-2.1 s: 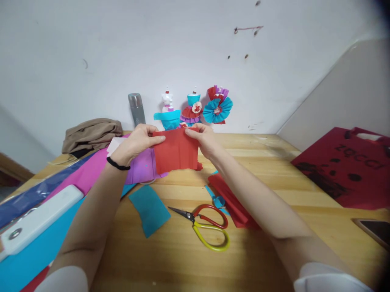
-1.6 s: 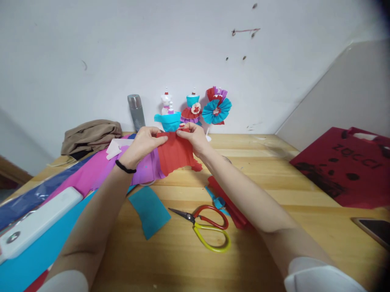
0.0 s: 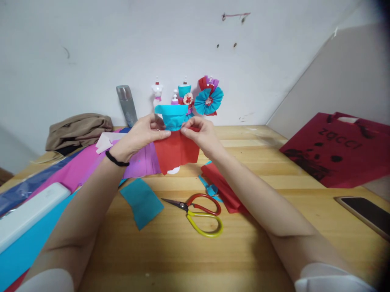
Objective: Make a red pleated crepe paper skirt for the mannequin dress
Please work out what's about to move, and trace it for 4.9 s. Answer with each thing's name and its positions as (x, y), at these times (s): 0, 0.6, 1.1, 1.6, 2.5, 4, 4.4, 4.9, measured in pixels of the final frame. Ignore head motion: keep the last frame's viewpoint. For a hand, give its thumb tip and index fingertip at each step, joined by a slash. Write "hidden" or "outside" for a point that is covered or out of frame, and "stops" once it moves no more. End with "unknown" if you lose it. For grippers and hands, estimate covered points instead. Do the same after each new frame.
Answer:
red pleated crepe paper piece: (177, 151) (207, 146) (234, 176) (195, 205) (171, 195) (201, 180) (207, 200) (190, 202)
white tape roll: (215, 147) (215, 147) (215, 147) (215, 147) (215, 154) (215, 135) (198, 155) (198, 151)
left hand: (173, 134)/(167, 125) (167, 147)/(161, 147) (153, 153)/(153, 152) (155, 155)/(147, 158) (155, 169)/(155, 179) (185, 161)/(188, 164) (188, 168)/(187, 174) (179, 164)/(179, 170)
right hand: (180, 129)/(186, 132) (203, 122)/(212, 124) (213, 172)/(224, 169) (174, 198)/(183, 199) (207, 152)/(216, 151) (215, 149)/(233, 146) (206, 163)/(206, 160) (206, 139)/(201, 139)

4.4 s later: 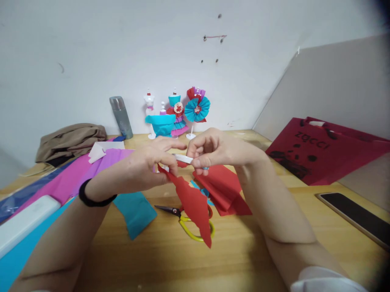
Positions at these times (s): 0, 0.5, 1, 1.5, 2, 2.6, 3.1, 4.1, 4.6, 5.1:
red pleated crepe paper piece: (193, 203) (177, 206) (181, 212) (175, 199) (180, 201) (179, 197) (180, 202) (169, 194) (179, 194) (176, 195)
white tape roll: (185, 161) (184, 157) (186, 170) (178, 166) (181, 169) (181, 175) (183, 175) (176, 151) (179, 162) (176, 160)
left hand: (175, 174)/(175, 179) (167, 170)/(167, 176) (173, 177)/(171, 186) (166, 174)/(167, 183) (170, 177)/(167, 185) (163, 175)/(165, 185) (169, 177)/(170, 186) (163, 163)/(158, 171) (164, 169)/(164, 180) (165, 170)/(164, 179)
right hand: (189, 168)/(192, 165) (188, 146)/(185, 146) (191, 171)/(184, 157) (187, 171)/(190, 158) (187, 173)/(193, 170) (190, 177)/(188, 172) (185, 168)/(174, 150) (188, 154)/(200, 156) (184, 162)/(203, 161) (203, 136)/(221, 145)

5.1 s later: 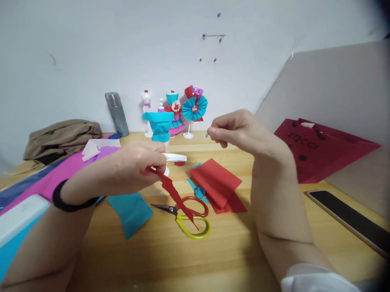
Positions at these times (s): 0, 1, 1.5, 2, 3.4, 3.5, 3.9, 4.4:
red pleated crepe paper piece: (174, 193) (170, 196) (173, 201) (186, 192) (185, 187) (186, 186) (182, 182) (183, 179)
white tape roll: (174, 158) (173, 162) (172, 159) (176, 152) (174, 151) (174, 150) (171, 150) (167, 152)
left hand: (162, 168)/(161, 177) (156, 172)/(152, 180) (161, 170)/(158, 179) (169, 168)/(166, 173) (168, 152)/(164, 156) (167, 153)/(164, 155) (166, 154)/(163, 158) (167, 157)/(165, 160)
right hand: (201, 134)/(219, 143) (191, 139)/(205, 145) (189, 141)/(200, 150) unknown

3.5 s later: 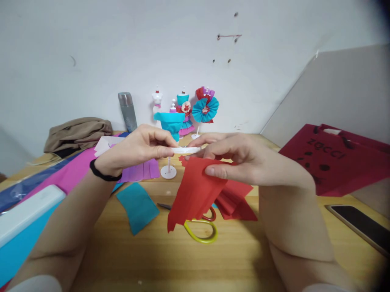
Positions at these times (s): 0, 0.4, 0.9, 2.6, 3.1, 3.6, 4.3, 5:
red pleated crepe paper piece: (196, 187) (192, 183) (194, 180) (213, 155) (220, 139) (227, 131) (219, 150) (198, 164)
white tape roll: (186, 150) (182, 150) (178, 152) (181, 151) (181, 151) (184, 156) (180, 153) (174, 152)
left hand: (178, 152)/(175, 155) (177, 153)/(173, 158) (178, 157)/(175, 160) (179, 159)/(176, 158) (180, 160)/(178, 159) (185, 163)/(181, 163) (180, 162)/(177, 160) (175, 158)/(173, 160)
right hand: (202, 171)/(211, 177) (198, 167)/(207, 172) (202, 167)/(207, 171) (209, 133)/(216, 137) (222, 119)/(232, 123) (236, 108)/(237, 110) (228, 124)/(225, 129) (204, 144)/(211, 146)

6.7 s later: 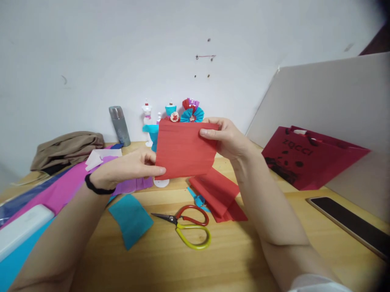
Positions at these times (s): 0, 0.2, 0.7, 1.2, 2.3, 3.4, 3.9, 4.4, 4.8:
red pleated crepe paper piece: (186, 148) (189, 148) (208, 147) (202, 157) (182, 184) hidden (189, 178) (190, 193) (193, 196)
white tape roll: hidden hidden (164, 169) (163, 168) (168, 162) (171, 170) (165, 172) (171, 174) (170, 175)
left hand: (171, 175)/(163, 183) (169, 177)/(168, 180) (163, 171)/(161, 176) (165, 169)/(161, 173) (171, 166)/(168, 170) (184, 181)/(173, 179) (181, 178)/(170, 176) (175, 181)/(172, 187) (173, 184)/(171, 194)
right hand: (198, 134)/(206, 133) (201, 131)/(209, 130) (222, 126)/(222, 123) (209, 148)/(207, 145) (178, 173)/(176, 173) unknown

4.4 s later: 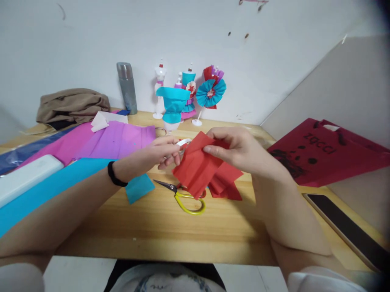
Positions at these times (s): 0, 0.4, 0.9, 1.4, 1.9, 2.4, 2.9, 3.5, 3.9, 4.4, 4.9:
red pleated crepe paper piece: (198, 165) (202, 168) (212, 170) (222, 172) (225, 186) (208, 176) (207, 179) (203, 178) (211, 185) (204, 176) (203, 177)
white tape roll: (181, 145) (179, 146) (187, 142) (187, 140) (190, 144) (188, 146) (189, 145) (187, 147) (190, 146) (187, 149) (183, 151)
left hand: (184, 152)/(180, 158) (182, 155)/(177, 164) (186, 146)/(181, 152) (187, 144)/(184, 148) (191, 149)/(187, 153) (191, 150)/(186, 153) (189, 151)/(185, 153) (187, 152)/(184, 154) (188, 152)/(185, 154) (190, 154)/(189, 154) (193, 162)/(191, 155)
right hand: (203, 148)/(201, 152) (206, 154)/(203, 162) (213, 151)/(211, 155) (221, 145)/(222, 149) (202, 151)/(204, 156) (198, 150)/(200, 153) (197, 154)/(203, 156) (193, 156)/(195, 152) (193, 160)/(199, 164) (193, 159)/(196, 161) (193, 158)/(190, 158)

